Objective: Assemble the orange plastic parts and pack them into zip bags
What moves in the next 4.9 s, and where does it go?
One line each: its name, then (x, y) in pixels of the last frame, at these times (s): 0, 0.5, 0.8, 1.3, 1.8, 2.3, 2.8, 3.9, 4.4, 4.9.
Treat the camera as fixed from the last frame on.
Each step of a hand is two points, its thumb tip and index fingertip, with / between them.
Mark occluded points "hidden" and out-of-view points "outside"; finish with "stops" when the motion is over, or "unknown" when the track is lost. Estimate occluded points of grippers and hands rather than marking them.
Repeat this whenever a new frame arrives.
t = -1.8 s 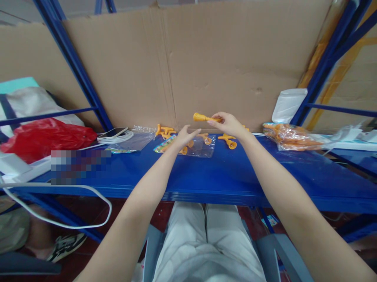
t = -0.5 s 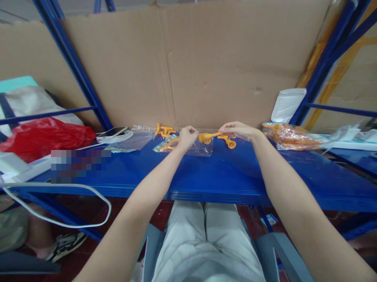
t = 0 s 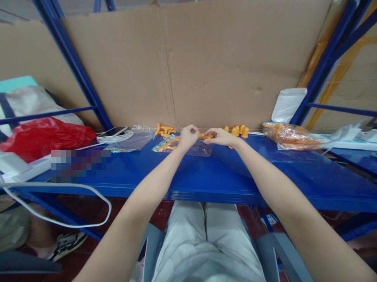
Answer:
orange plastic horn-shaped part: (206, 136) (202, 137) (200, 139) (198, 140) (199, 140) (198, 141) (196, 141) (194, 143) (192, 142) (190, 142)
left hand: (197, 132)/(199, 133) (182, 132)/(187, 134) (183, 135)/(188, 136) (185, 140)/(189, 138) (191, 140)/(197, 137) (194, 141)/(199, 141) (186, 136)/(188, 132) unknown
right hand: (203, 142)/(203, 136) (204, 143)/(204, 137) (201, 145)/(202, 138) (203, 147)/(200, 141) (211, 142)/(207, 141) (209, 143)/(206, 140) (205, 144)/(205, 138) (201, 145)/(204, 142) stops

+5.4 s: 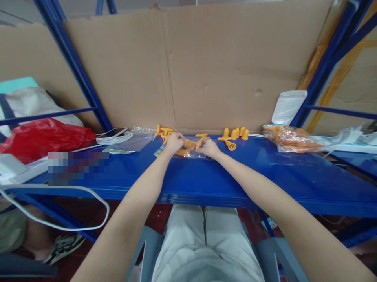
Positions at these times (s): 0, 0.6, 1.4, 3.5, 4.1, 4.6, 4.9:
clear zip bag with colorful header: (186, 148) (187, 149) (187, 149) (193, 147) (194, 147) (196, 148) (197, 148)
orange plastic horn-shaped part: (203, 137) (203, 137) (203, 137) (217, 122) (222, 124) (217, 144) (215, 146)
left hand: (180, 141)/(186, 141) (184, 143)/(189, 146) (185, 144)/(189, 147) (187, 147)/(191, 148) (187, 147)/(193, 146) unknown
right hand: (195, 151)/(198, 146) (195, 151)/(193, 153) (194, 151)/(190, 153) (213, 123)/(212, 124) (220, 128)/(222, 127) (225, 144)/(222, 143) (224, 147)/(220, 144)

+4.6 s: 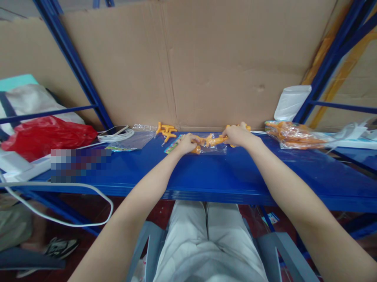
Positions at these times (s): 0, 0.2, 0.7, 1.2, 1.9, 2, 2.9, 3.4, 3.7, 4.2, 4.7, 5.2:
orange plastic horn-shaped part: (219, 141) (217, 143) (209, 142) (203, 144) hidden hidden hidden hidden hidden hidden hidden hidden
orange plastic horn-shaped part: (232, 145) (232, 145) (232, 145) (232, 145) (232, 145) (232, 145) (232, 145) (227, 136) (228, 137) (227, 145) (227, 147) (229, 135)
right hand: (227, 141)/(224, 140) (226, 144)/(222, 141) (215, 146)/(216, 146) (212, 147)/(212, 149) (206, 151)/(204, 148) (206, 152)/(205, 150) (208, 151)/(200, 147) (225, 135)/(220, 138) (227, 139)/(226, 141) (224, 147)/(222, 146) (225, 150)/(227, 148) (232, 138)/(231, 137)

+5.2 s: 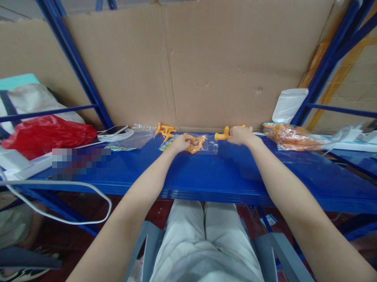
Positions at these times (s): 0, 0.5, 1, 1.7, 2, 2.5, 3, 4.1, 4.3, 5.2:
orange plastic horn-shaped part: (226, 136) (220, 144) (206, 144) (201, 141) (200, 142) hidden hidden hidden hidden hidden
left hand: (188, 141)/(193, 142) (188, 141)/(195, 140) (188, 140)/(194, 139) (195, 137)/(198, 137) (196, 137)/(199, 138) (202, 139)/(205, 140) (201, 137)/(203, 139) (199, 140)/(201, 141) (198, 142)/(202, 143) unknown
right hand: (230, 139)/(230, 138) (225, 144)/(222, 145) (213, 146)/(209, 147) (207, 145)/(205, 145) (206, 145)/(203, 146) (202, 148)/(203, 151) (207, 149)/(199, 147) (203, 149)/(192, 146) (204, 150)/(192, 147) (204, 149)/(206, 147)

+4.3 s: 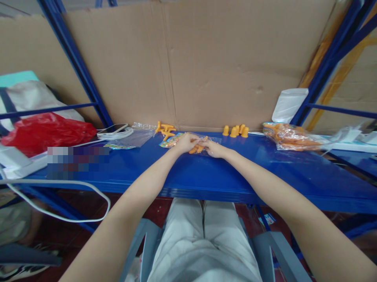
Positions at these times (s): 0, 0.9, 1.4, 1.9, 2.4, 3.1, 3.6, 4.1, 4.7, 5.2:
clear zip bag with colorful header: (192, 146) (190, 143) (193, 143) (194, 144) (197, 143) (206, 147) (207, 156) (206, 155) (209, 157) (211, 154)
right hand: (204, 149)/(191, 146) (203, 148)/(206, 146) (210, 144)/(212, 148) (207, 146)/(205, 149) (214, 139)/(211, 145) (218, 134)/(222, 138) (219, 135)/(219, 137) (227, 133)/(228, 136) (221, 140)/(224, 144) (224, 139)/(223, 140)

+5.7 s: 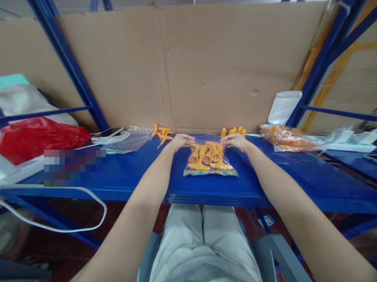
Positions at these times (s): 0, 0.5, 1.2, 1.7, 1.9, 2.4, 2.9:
left hand: (193, 142)/(194, 139) (192, 145)/(192, 142) (187, 145)/(193, 148) (192, 143)/(193, 145) (200, 140)/(193, 143) (201, 141)/(194, 141) (210, 146)/(211, 149)
right hand: (222, 142)/(220, 141) (224, 143)/(221, 142) (226, 142)/(221, 145) (224, 141)/(219, 143) (223, 141)/(220, 143) (213, 141)/(219, 140) (213, 141)/(214, 143)

